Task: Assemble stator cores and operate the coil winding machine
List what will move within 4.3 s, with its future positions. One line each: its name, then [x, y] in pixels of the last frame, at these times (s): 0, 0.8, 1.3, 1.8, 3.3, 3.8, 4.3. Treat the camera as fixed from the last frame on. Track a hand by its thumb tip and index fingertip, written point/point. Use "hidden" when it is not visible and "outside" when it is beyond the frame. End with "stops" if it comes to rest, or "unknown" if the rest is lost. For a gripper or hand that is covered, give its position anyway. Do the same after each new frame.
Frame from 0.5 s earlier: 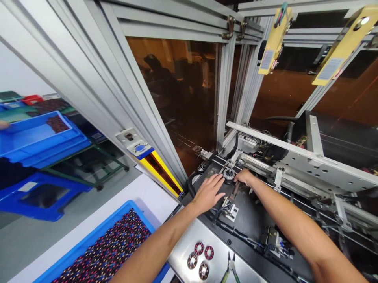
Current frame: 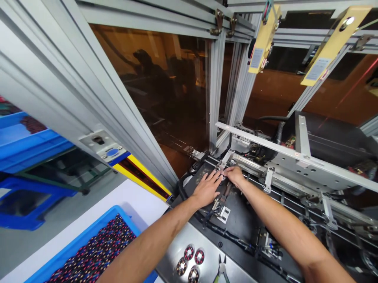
left hand: [219, 192]/[224, 178] [246, 210]/[245, 195] [257, 215]/[262, 201] [252, 218]/[262, 201] [309, 253]/[319, 233] unknown
right hand: [220, 168]/[222, 169] [261, 207]/[262, 206] [259, 189]/[262, 190] [266, 196]/[267, 197] [304, 214]/[303, 214] unknown

